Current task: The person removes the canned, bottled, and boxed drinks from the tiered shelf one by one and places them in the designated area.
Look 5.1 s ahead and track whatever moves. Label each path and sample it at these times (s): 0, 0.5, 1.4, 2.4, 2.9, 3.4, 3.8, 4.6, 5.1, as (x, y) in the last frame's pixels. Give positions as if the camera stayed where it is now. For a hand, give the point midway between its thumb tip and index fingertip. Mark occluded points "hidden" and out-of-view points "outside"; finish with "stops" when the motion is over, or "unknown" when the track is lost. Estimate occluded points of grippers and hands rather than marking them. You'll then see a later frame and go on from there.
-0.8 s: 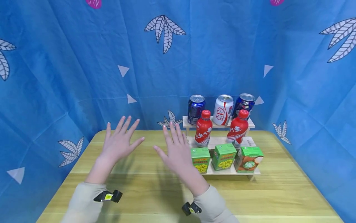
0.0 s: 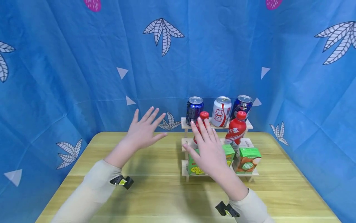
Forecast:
right hand: (189, 133) (210, 134) (239, 142) (254, 152) (258, 161) (254, 168) (250, 174) (249, 177) (249, 178)

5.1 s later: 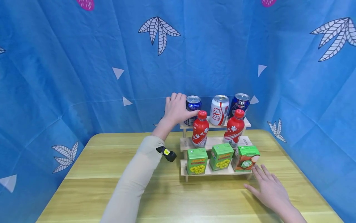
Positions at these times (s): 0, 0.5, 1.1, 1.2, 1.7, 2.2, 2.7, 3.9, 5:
blue soda can: (192, 110) (188, 110) (176, 110) (173, 112) (158, 117) (150, 120) (144, 124) (131, 135) (130, 141)
left hand: (194, 105) (189, 105) (178, 105) (175, 106) (159, 112) (151, 115) (145, 119) (130, 130) (130, 136)

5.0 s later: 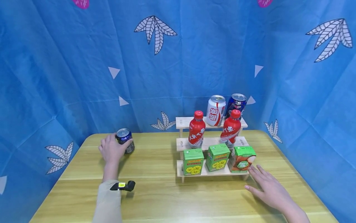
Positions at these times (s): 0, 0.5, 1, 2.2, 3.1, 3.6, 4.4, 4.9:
left hand: (126, 136) (126, 137) (127, 134) (143, 117) (172, 106) (189, 99) (211, 95) (218, 99)

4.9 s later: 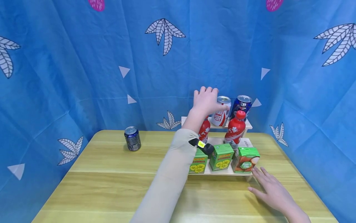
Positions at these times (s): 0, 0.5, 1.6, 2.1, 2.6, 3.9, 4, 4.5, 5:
white and red soda can: (221, 111) (221, 112) (220, 110) (217, 106) (207, 98) (173, 103) (170, 105) (163, 113) (157, 122)
left hand: (224, 100) (224, 105) (224, 105) (218, 100) (208, 92) (174, 98) (172, 100) (164, 109) (159, 118)

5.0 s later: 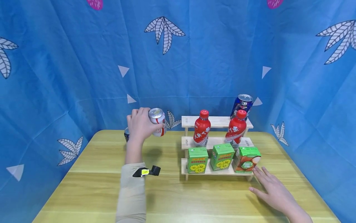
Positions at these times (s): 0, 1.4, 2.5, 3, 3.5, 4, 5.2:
white and red soda can: (157, 122) (157, 136) (152, 139) stops
left hand: (159, 117) (158, 132) (154, 135) (154, 136) (154, 133) (159, 130) (177, 108)

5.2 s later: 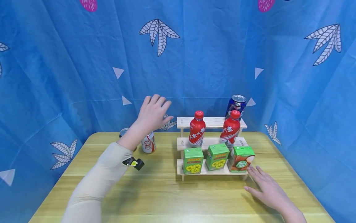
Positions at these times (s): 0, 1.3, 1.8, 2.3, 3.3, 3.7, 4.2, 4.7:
left hand: (172, 110) (204, 96) (216, 95) (226, 96) (236, 102) (238, 103) (237, 104) (232, 104)

